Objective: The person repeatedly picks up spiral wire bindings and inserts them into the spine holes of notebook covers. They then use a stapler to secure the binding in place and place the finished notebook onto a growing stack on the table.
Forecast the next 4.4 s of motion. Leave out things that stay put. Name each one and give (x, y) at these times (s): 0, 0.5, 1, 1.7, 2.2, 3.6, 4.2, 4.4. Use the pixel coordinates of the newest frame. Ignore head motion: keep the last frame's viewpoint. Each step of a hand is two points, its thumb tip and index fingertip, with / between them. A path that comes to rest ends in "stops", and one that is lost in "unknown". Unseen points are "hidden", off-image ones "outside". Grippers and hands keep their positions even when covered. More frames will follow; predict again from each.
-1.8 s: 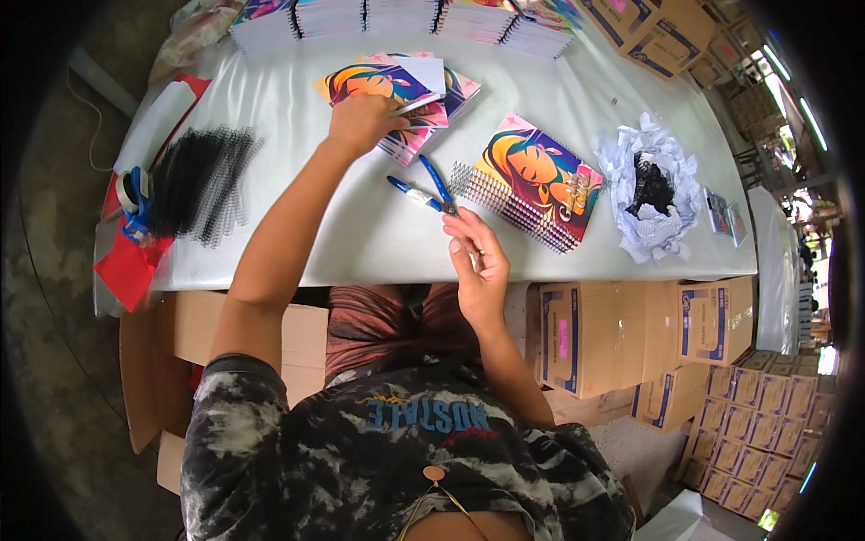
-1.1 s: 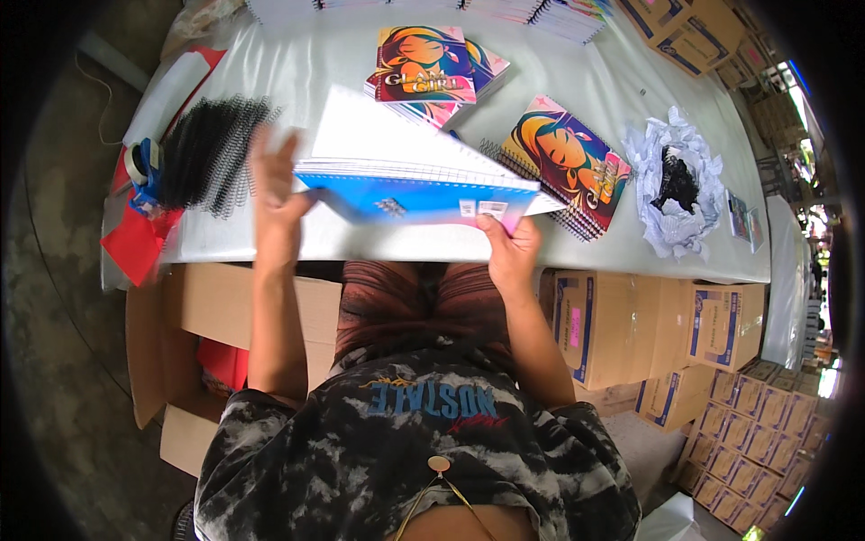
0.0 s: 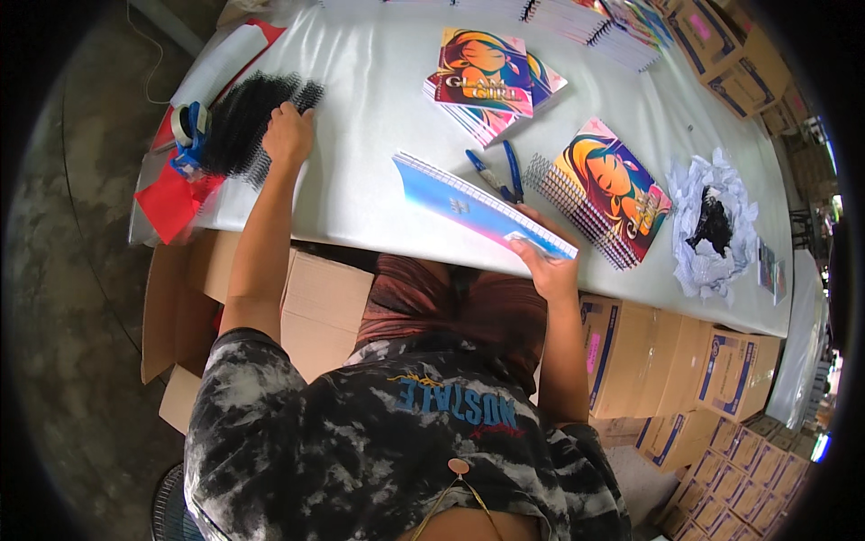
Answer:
Glam Girl notebook: (480, 211) (477, 199) (476, 199) (475, 199) (477, 198) (458, 217) (450, 221) (430, 230)
black spiral binding coil: (288, 128) (331, 159) (351, 167) (344, 177) (342, 173) (337, 138) (367, 135) (345, 154)
left hand: (309, 111)/(289, 107) (354, 122)/(358, 131) (392, 136)/(386, 166) (392, 120)/(370, 158) (396, 118)/(379, 157) (388, 153)/(398, 133) (408, 239)/(402, 158) (396, 229)/(353, 132)
right hand: (517, 235)/(515, 215) (524, 226)/(526, 201) (524, 224)/(523, 202) (521, 226)/(519, 202) (521, 228)/(517, 204) (497, 244)/(496, 217) (483, 252)/(486, 227) (467, 258)/(470, 231)

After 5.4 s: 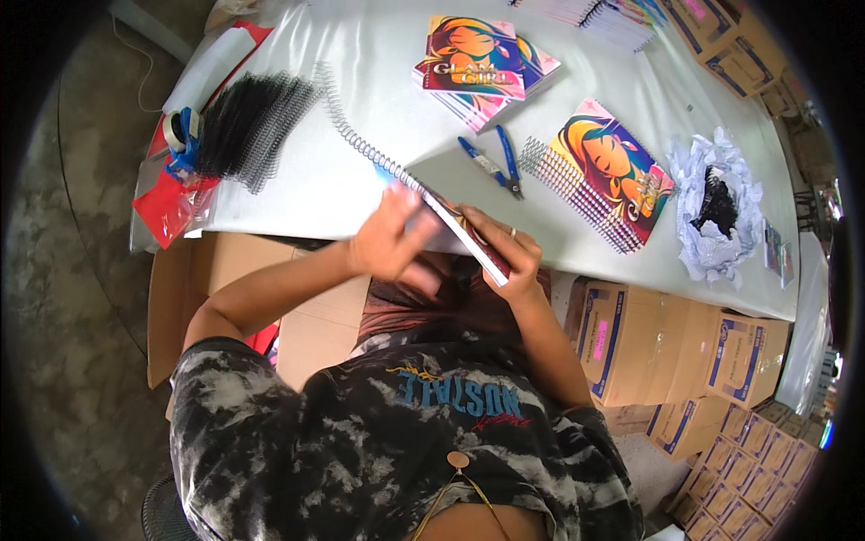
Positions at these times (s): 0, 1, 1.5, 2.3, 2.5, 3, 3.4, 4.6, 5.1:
Glam Girl notebook: (439, 216) (419, 206) (492, 222) (502, 251) (576, 224) (624, 167) (616, 157) stops
Glam Girl notebook: (473, 55) (473, 55) (473, 55) (473, 55) (473, 55) (473, 55) (473, 55) (464, 194) (470, 186)
black spiral binding coil: (362, 146) (388, 170) (511, 194) (539, 245) (625, 212) (644, 141) (638, 132) stops
left hand: (430, 275)/(426, 198) (453, 318)/(477, 277) (450, 263)/(456, 196) (490, 212)/(502, 200) (548, 199)/(542, 170) (570, 125)/(563, 124) (533, 111)/(536, 98) (352, 158)/(356, 138) (298, 115)/(283, 117)
right hand: (466, 240)/(467, 210) (452, 242)/(457, 208) (441, 289)/(474, 190) (496, 227)/(515, 215) (638, 231)/(661, 212) (637, 222)/(653, 212) (639, 229)/(649, 217) (496, 214)/(494, 190) (507, 206)/(504, 182)

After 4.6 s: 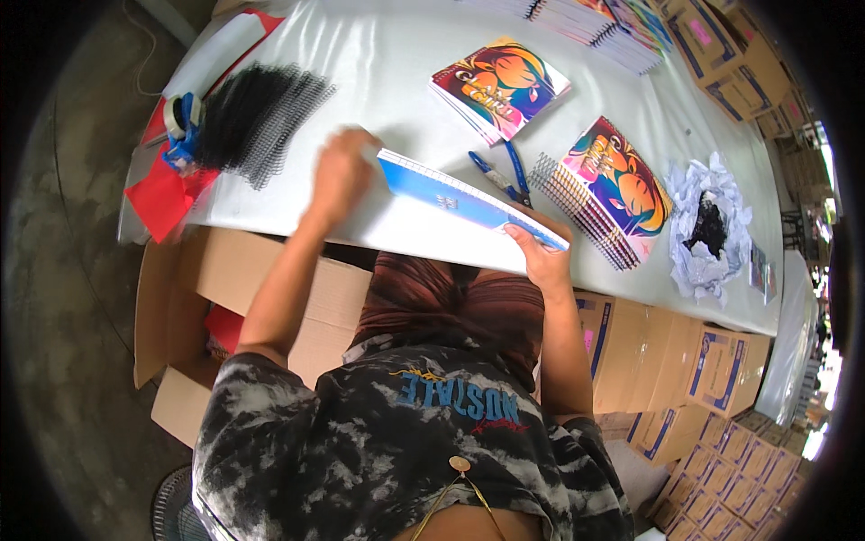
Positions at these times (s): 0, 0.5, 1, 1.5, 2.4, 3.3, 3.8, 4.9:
Glam Girl notebook: (466, 203) (475, 196) (477, 193) (479, 190) (480, 187) (474, 198) (467, 208) (442, 230)
black spiral binding coil: hidden hidden (282, 119) (280, 129) (345, 147) (346, 129) (349, 126) (352, 149)
left hand: (359, 160)/(366, 141) (303, 113)/(287, 113) (300, 108)/(280, 107) (296, 105)/(281, 107) (393, 124)/(387, 136) (404, 134)/(415, 119) (400, 143)/(412, 115) (400, 244)/(361, 153)
right hand: (507, 227)/(506, 203) (518, 220)/(516, 197) (519, 217)/(518, 192) (520, 215)/(521, 191) (522, 214)/(523, 190) (521, 224)/(518, 202) (514, 230)/(512, 204) (474, 247)/(477, 223)

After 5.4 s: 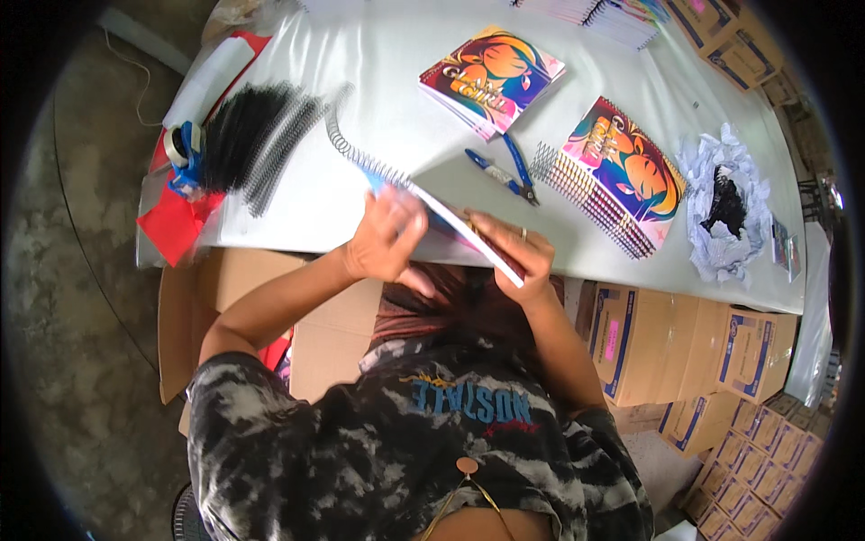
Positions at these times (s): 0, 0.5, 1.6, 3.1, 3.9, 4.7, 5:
Glam Girl notebook: (443, 220) (433, 234) (438, 231) (468, 268) (487, 275) (646, 147) (630, 166)
black spiral binding coil: (349, 149) (357, 168) (383, 176) (506, 218) (525, 248) (640, 224) (603, 197)
left hand: (429, 280)/(392, 186) (426, 246)/(368, 152) (447, 280)/(449, 190) (450, 225)/(467, 203) (486, 232)/(491, 222) (600, 133)/(579, 87) (592, 131)/(581, 114)
right hand: (471, 241)/(473, 216) (460, 248)/(457, 222) (463, 240)/(451, 206) (474, 242)/(475, 170) (508, 244)/(512, 231) (718, 246)/(727, 240) (646, 229)/(662, 232)

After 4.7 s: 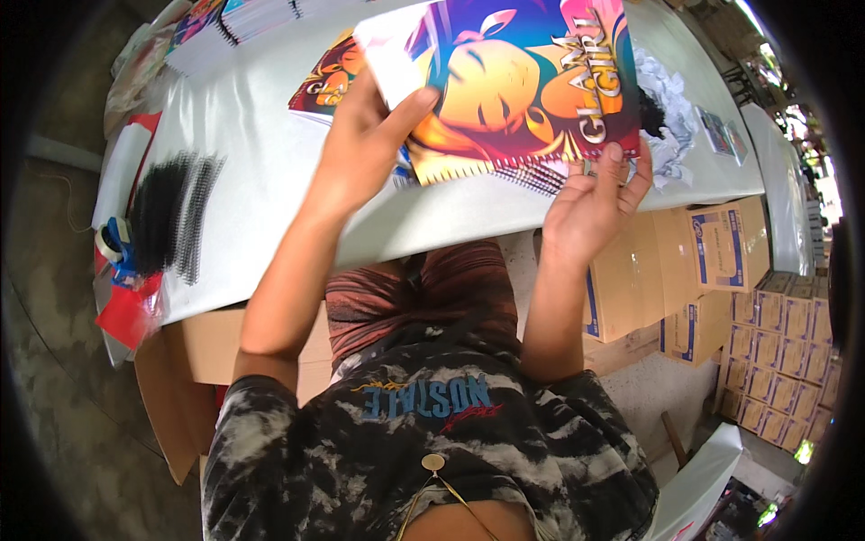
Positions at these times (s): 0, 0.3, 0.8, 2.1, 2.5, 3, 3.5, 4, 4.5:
Glam Girl notebook: (500, 84) (515, 111) stops
Glam Girl notebook: (345, 74) (345, 74) (371, 73) (345, 204) (356, 191) (347, 187) (358, 180) (356, 184) (360, 188)
black spiral binding coil: (520, 161) (498, 150) (488, 147) stops
black spiral binding coil: hidden hidden hidden hidden hidden (194, 214) (190, 217) (227, 216) (211, 202)
left hand: (438, 92)/(415, 57) (463, 92)/(449, 80) (356, 102)/(357, 71) (290, 214)/(259, 168) (310, 210)/(300, 186) (203, 193)/(189, 192) (183, 186)/(180, 193) (238, 178)/(250, 195) (253, 167)/(255, 172)
right hand: (619, 150)/(632, 141) (553, 165)/(573, 162) (620, 450)/(550, 399) (416, 210)/(411, 201) (406, 203)/(405, 188) (398, 186)/(387, 159) (412, 184)/(404, 158) (413, 190)/(404, 165) (414, 193)/(403, 173)

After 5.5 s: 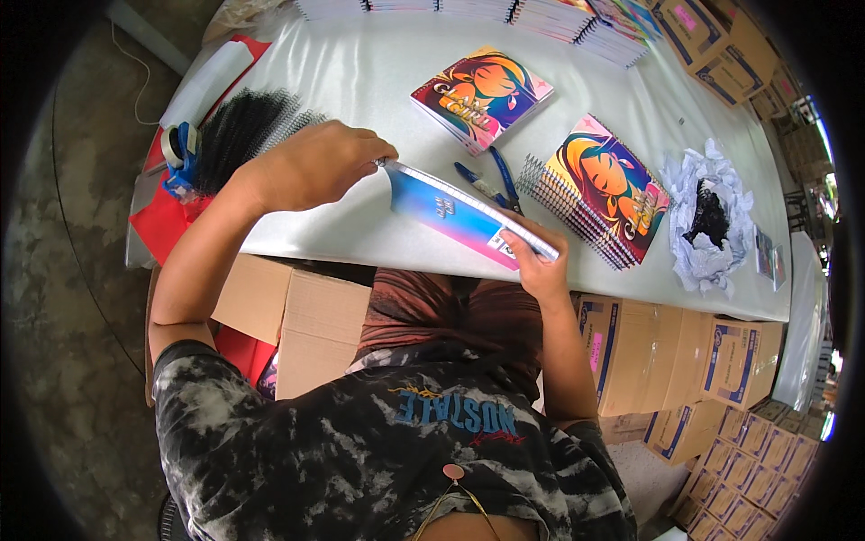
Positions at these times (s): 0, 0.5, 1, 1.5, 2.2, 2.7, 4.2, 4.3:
Glam Girl notebook: (466, 215) (449, 225) (430, 245) (438, 251) (431, 255) (436, 234) (430, 208) (424, 217)
black spiral binding coil: (331, 156) (337, 124) (310, 166) (340, 176) (341, 190) (387, 182) (395, 165) (389, 182)
left hand: (373, 165)/(387, 143) (406, 237)/(392, 160) (401, 257)/(361, 182) (407, 291)/(382, 211) (410, 273)/(350, 175) (436, 302)/(430, 217) (459, 321)/(470, 242) (447, 310)/(464, 237)
right hand: (504, 237)/(500, 212) (492, 245)/(487, 220) (462, 264)/(465, 241) (465, 265)/(468, 242) (463, 268)/(462, 246) (473, 259)/(474, 234) (452, 255)/(455, 217) (450, 254)/(450, 216)

